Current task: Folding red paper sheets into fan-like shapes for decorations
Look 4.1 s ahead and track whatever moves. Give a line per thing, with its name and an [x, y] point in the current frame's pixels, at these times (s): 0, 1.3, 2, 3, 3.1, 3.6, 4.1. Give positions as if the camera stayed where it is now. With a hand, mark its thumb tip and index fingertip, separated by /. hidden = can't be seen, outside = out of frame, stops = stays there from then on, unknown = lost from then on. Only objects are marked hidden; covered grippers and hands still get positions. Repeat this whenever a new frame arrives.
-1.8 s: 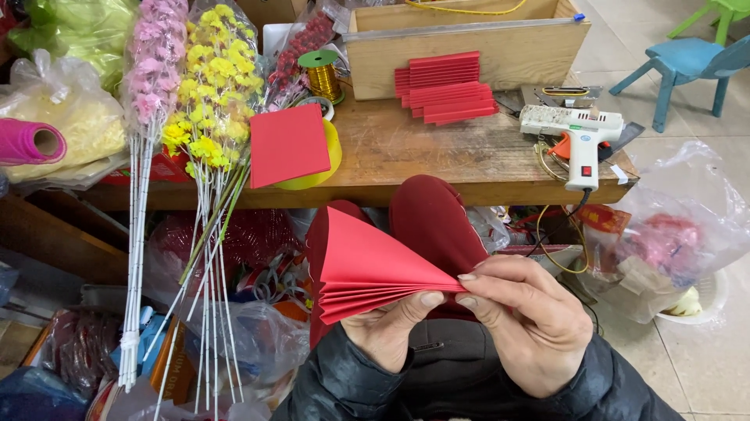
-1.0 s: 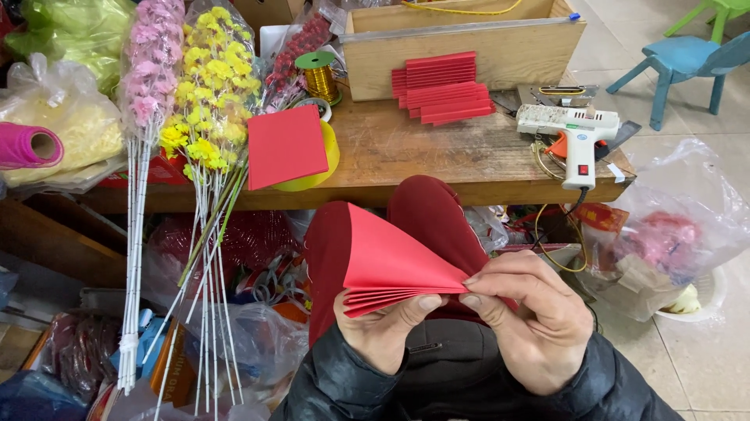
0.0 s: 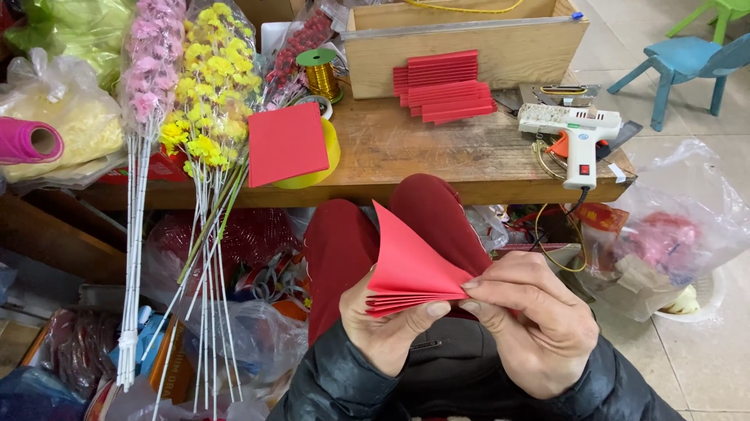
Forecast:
red pleated paper sheet: [410, 271] [433, 275] [444, 275] [452, 276] [449, 273] [465, 280] [463, 283]
left hand: [445, 304]/[438, 280] [451, 304]/[443, 285] [452, 304]/[441, 291] [456, 304]/[446, 290] [454, 300]/[441, 291] [463, 304]/[435, 285] [463, 304]/[454, 296]
right hand: [466, 302]/[470, 287] [465, 300]/[466, 290] [463, 302]/[461, 287] [469, 300]/[464, 285] [465, 301]/[460, 285] [480, 290]/[479, 272] [469, 301]/[464, 274]

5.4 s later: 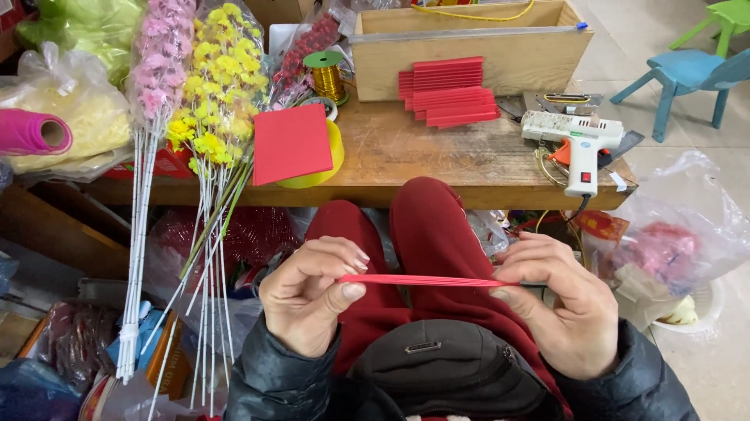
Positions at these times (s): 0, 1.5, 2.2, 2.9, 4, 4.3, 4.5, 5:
red pleated paper sheet: [424, 281] [436, 257] [406, 229] [390, 241] [378, 263] [376, 265] [375, 268] [373, 273]
left hand: [359, 285]/[346, 278] [399, 261]/[402, 260] [417, 257]/[410, 243] [437, 280]/[439, 269] [446, 293]/[449, 275] [446, 292]/[448, 282] stops
right hand: [495, 289]/[500, 280] [467, 269]/[484, 226] [457, 272]/[466, 240] [455, 289]/[455, 261] [465, 299]/[460, 272] [466, 297]/[458, 273] stops

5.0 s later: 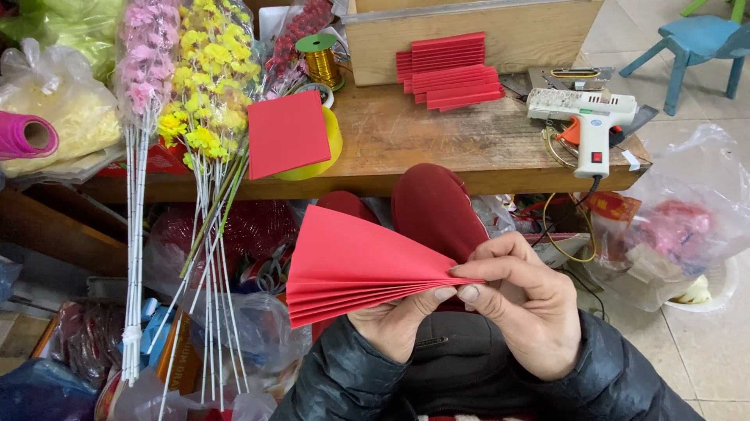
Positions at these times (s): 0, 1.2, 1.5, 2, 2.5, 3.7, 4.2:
red pleated paper sheet: [369, 268] [379, 270] [385, 272] [392, 267] [396, 264] [424, 281] [433, 281]
left hand: [448, 286]/[447, 276] [444, 296]/[436, 283] [436, 294]/[431, 278] [434, 293]/[426, 276] [432, 294]/[426, 281] [448, 303]/[442, 283] [451, 306]/[441, 292]
right hand: [464, 291]/[457, 270] [472, 298]/[475, 284] [466, 300]/[466, 279] [465, 302]/[464, 277] stops

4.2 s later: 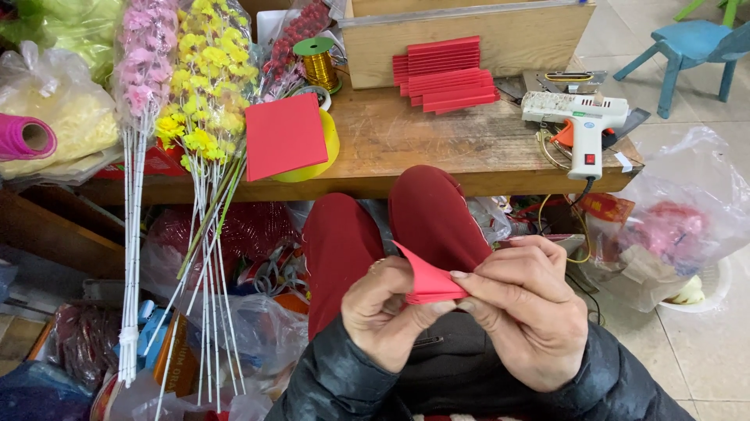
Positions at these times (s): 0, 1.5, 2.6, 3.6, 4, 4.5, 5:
red pleated paper sheet: [430, 280] [448, 282] [455, 284] [425, 261] [446, 268] [452, 264] [390, 222]
left hand: [448, 303]/[438, 291] [452, 298]/[440, 284] [450, 286]/[435, 251] [341, 267]/[334, 264] [379, 279]/[367, 253] [439, 282]/[427, 243] [395, 240]/[385, 217]
right hand: [460, 298]/[456, 279] [460, 297]/[455, 278] [458, 294]/[455, 261] [541, 268]/[541, 260] [502, 281]/[514, 210] [477, 260]/[436, 213] [456, 270]/[466, 234]

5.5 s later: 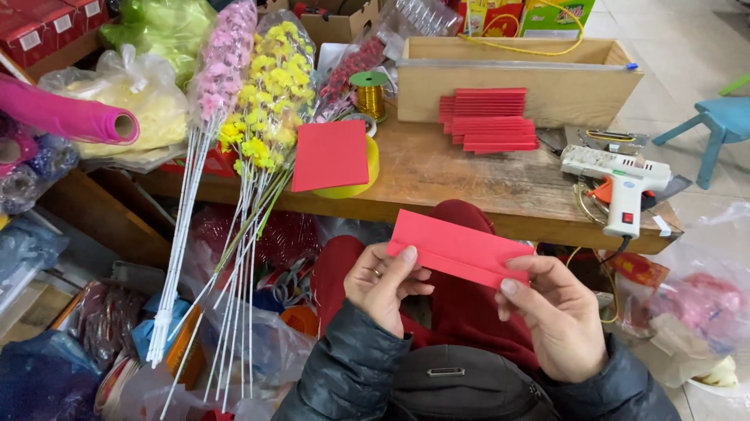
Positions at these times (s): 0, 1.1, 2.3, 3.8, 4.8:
red pleated paper sheet: [461, 249] [443, 272] [480, 313] [454, 269] [421, 266]
left hand: [411, 254]/[407, 254] [439, 274]/[430, 251] [458, 314]/[474, 287] [430, 262]/[428, 262] [493, 249]/[495, 241]
right hand: [508, 285]/[511, 271] [468, 295]/[463, 279] [481, 302]/[464, 274] [474, 298]/[475, 282] [456, 288]/[497, 262]

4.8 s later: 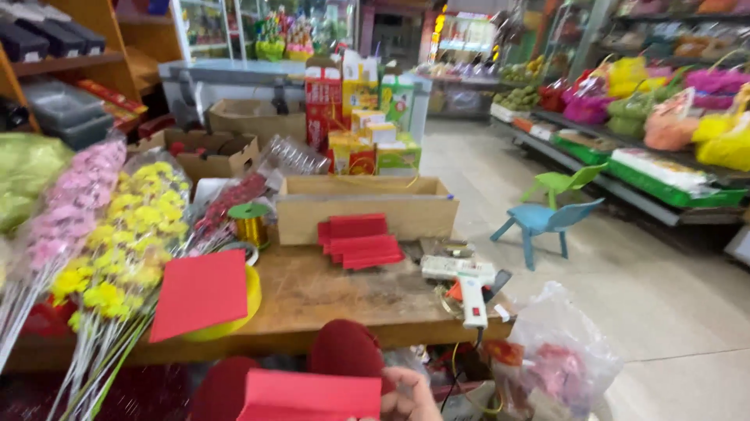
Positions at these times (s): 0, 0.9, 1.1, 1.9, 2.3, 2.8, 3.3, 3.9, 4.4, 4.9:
red pleated paper sheet: [312, 398] [307, 399] [301, 402] outside outside outside outside outside outside outside
left hand: [377, 363]/[377, 353] outside/[360, 420] outside/[357, 412] outside outside outside/[350, 416] outside/[352, 419] outside outside outside
right hand: [350, 414]/[385, 374] outside/[365, 404] outside/[367, 406] outside outside outside outside outside outside outside

